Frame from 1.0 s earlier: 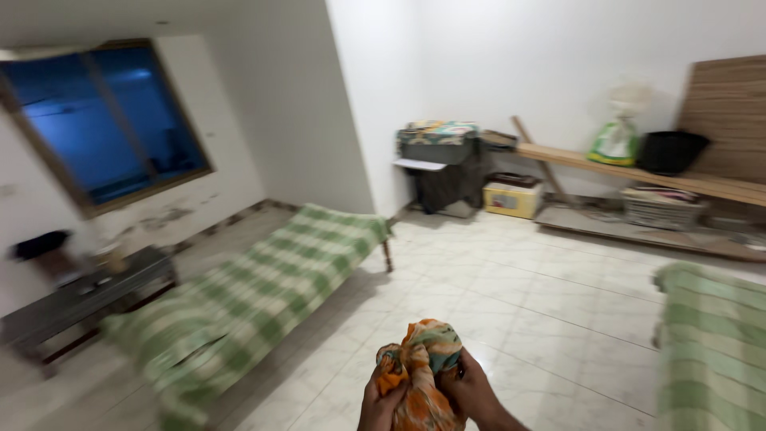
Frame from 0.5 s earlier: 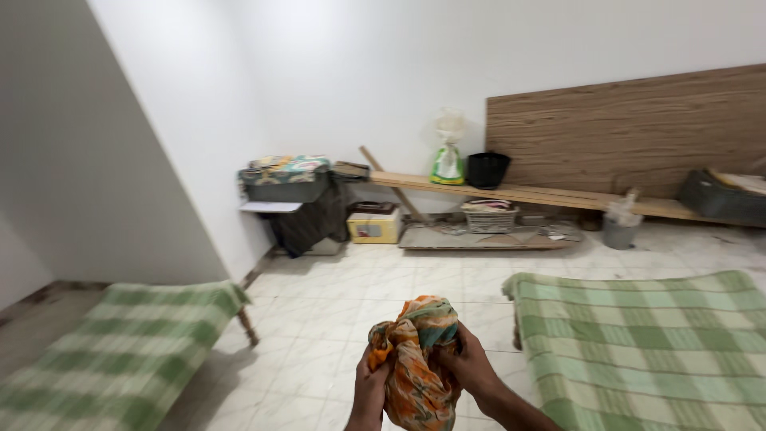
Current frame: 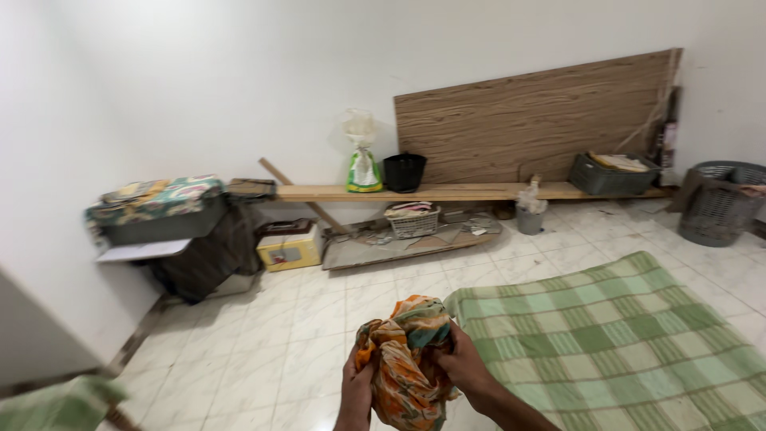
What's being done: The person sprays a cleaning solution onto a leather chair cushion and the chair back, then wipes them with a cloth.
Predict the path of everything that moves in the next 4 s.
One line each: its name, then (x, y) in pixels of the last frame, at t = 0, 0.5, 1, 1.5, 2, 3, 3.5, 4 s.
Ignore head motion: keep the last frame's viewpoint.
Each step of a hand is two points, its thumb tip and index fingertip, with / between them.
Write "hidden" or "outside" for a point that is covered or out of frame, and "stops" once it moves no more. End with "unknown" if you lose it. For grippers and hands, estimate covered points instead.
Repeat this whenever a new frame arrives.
orange and teal patterned cloth: (406, 362) (390, 241) (398, 186) (403, 155) (400, 136) (386, 109) (392, 99) (394, 103)
left hand: (374, 352)/(373, 335) (368, 233)/(370, 230) (376, 178)/(379, 178) (381, 156)/(381, 158) (388, 144)/(384, 149) (384, 104)/(382, 104) (389, 91)/(386, 86) (400, 92)/(396, 88)
right hand: (429, 352)/(428, 329) (410, 235)/(413, 224) (418, 176)/(421, 171) (426, 145)/(428, 140) (414, 120)/(417, 117) (402, 92)/(403, 87) stops

